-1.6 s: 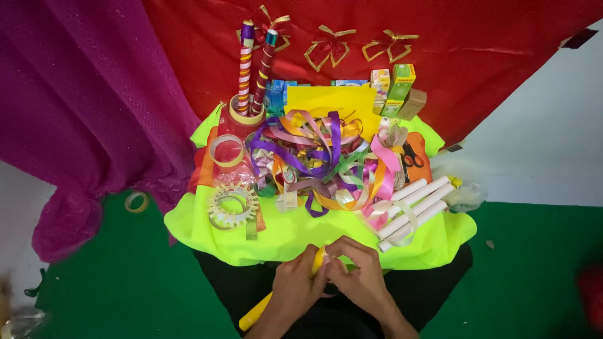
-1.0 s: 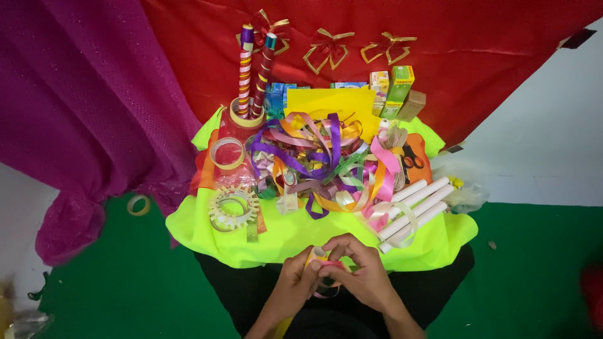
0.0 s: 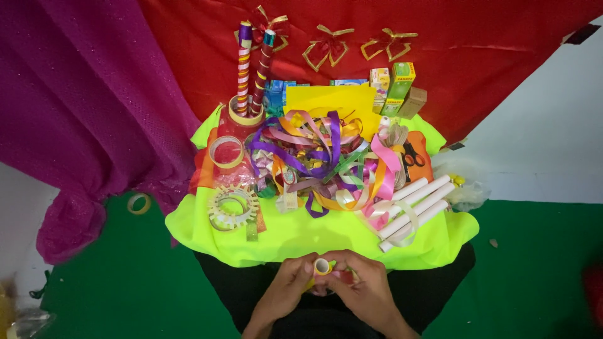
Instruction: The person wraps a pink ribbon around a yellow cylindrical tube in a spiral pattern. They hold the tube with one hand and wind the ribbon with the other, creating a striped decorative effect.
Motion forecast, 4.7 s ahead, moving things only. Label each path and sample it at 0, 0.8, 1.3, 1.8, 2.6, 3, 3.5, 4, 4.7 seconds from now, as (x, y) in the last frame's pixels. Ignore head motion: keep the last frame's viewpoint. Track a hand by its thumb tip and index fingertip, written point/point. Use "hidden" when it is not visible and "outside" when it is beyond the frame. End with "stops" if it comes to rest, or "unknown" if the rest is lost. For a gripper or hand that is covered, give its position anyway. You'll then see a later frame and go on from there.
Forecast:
pink ribbon: (336, 275) (333, 290) (330, 283) (330, 287) (331, 291) (313, 286) (312, 282) (310, 281) (312, 274)
left hand: (312, 262)/(322, 281) (312, 267)/(328, 282) (315, 284)/(310, 269) (307, 290)/(311, 271) (296, 286)/(312, 277) (294, 285)/(302, 270) (313, 284)/(302, 273) (302, 284)/(304, 266) (314, 278)/(313, 257)
right hand: (318, 277)/(319, 261) (316, 294)/(319, 279) (315, 287)/(320, 270) (318, 292)/(322, 278) (305, 297)/(315, 284) (306, 292)/(314, 285) (307, 285)/(315, 281) (312, 286)/(321, 285) (310, 275)/(320, 271)

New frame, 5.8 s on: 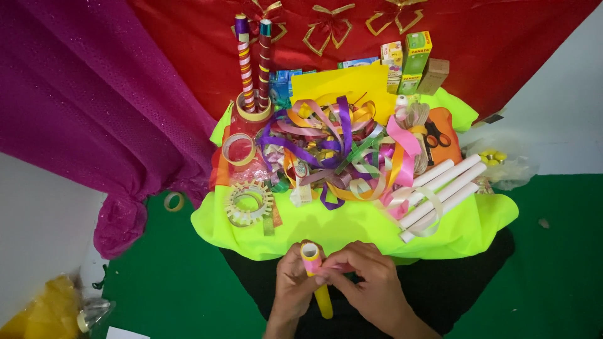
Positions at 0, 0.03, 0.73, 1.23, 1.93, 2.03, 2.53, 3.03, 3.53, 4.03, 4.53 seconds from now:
yellow cylindrical tube: (318, 281) (318, 281) (313, 282) (312, 283) (312, 282) (313, 279) (311, 283) (312, 283) (316, 270) (314, 277) (311, 270)
left hand: (326, 272)/(318, 258) (325, 272)/(319, 257) (310, 277)/(312, 266) (315, 278)/(318, 260) (304, 271)/(308, 265) (317, 291)/(308, 264) (313, 281)/(318, 260) (307, 279)/(311, 259) (322, 277)/(318, 259) (311, 282)/(319, 266) (306, 274)/(320, 265)
right hand: (319, 272)/(325, 268) (319, 273)/(324, 269) (318, 273)/(326, 270) (320, 274)/(327, 271) (318, 270)/(327, 271) (317, 271)/(327, 267) (323, 275)/(327, 274) (321, 274)/(325, 271) (316, 272)/(329, 273) (318, 283)/(324, 280) (315, 279)/(327, 276)

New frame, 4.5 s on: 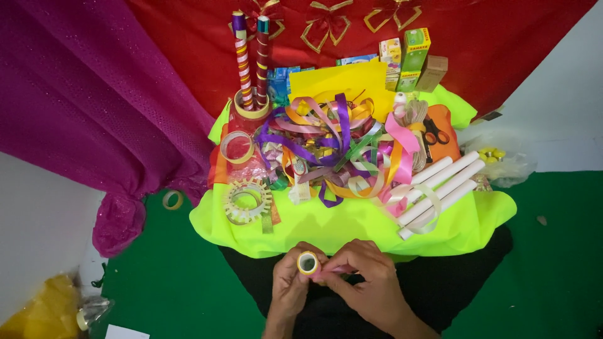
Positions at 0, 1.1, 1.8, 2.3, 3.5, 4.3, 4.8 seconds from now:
yellow cylindrical tube: (310, 268) (314, 277) (317, 277) (317, 280) (316, 274) (319, 273) (316, 279)
left hand: (305, 272)/(318, 263) (306, 274)/(322, 262) (325, 278)/(332, 254) (313, 281)/(321, 266) (313, 273)/(319, 250) (329, 273)/(326, 256) (312, 281)/(319, 261)
right hand: (313, 277)/(326, 274) (322, 278)/(329, 274) (321, 277)/(330, 273) (324, 277)/(330, 273) (324, 279)/(332, 277) (324, 273)/(334, 269) (327, 281)/(330, 277)

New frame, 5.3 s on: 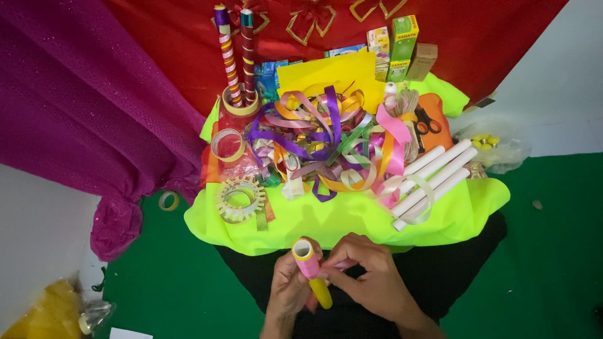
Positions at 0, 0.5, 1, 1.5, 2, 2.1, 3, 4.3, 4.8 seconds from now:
left hand: (305, 272)/(320, 259) (320, 274)/(320, 255) (304, 273)/(313, 263) (304, 266)/(317, 248) (312, 277)/(316, 252) (310, 275)/(312, 259) (323, 286)/(316, 251) (306, 270)/(311, 251) (305, 273)/(317, 261)

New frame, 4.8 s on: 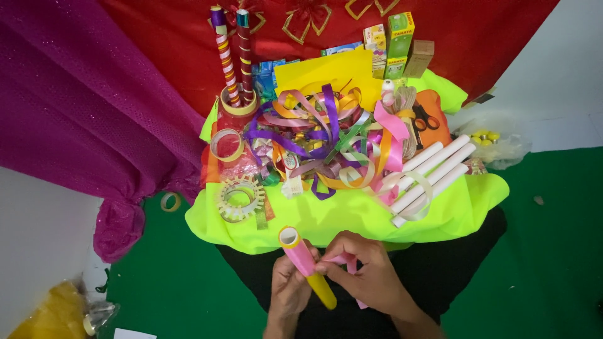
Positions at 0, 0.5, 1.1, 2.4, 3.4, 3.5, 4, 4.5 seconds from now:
left hand: (304, 270)/(315, 258) (320, 268)/(317, 250) (310, 276)/(312, 259) (308, 273)/(316, 256) (310, 281)/(313, 263) (308, 279)/(312, 265) (310, 273)/(319, 261) (318, 278)/(312, 250)

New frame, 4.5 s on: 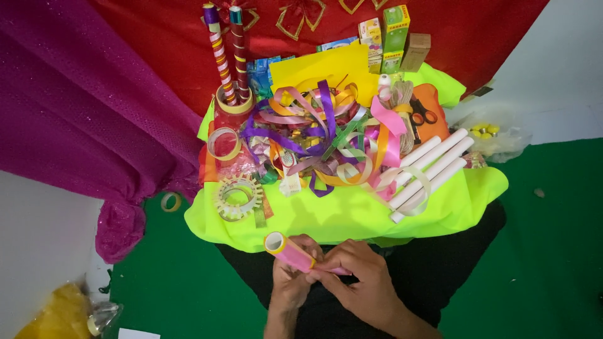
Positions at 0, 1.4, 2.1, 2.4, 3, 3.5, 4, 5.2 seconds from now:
pink ribbon: (302, 261) (300, 259) (303, 257) (299, 253) (298, 255) (301, 255) (298, 249) (303, 252)
left hand: (316, 275)/(310, 247) (311, 280)/(309, 255) (319, 266)/(315, 255) (315, 269)/(314, 256) (308, 272)/(312, 259) (309, 269)/(319, 258) (312, 264)/(309, 249) (311, 275)/(316, 244)
right hand: (311, 273)/(320, 271) (313, 271)/(328, 269) (311, 268)/(321, 265) (312, 274)/(318, 268) (315, 275)/(321, 267) (314, 265)/(323, 262) (313, 268)/(322, 268) (316, 257)/(323, 256)

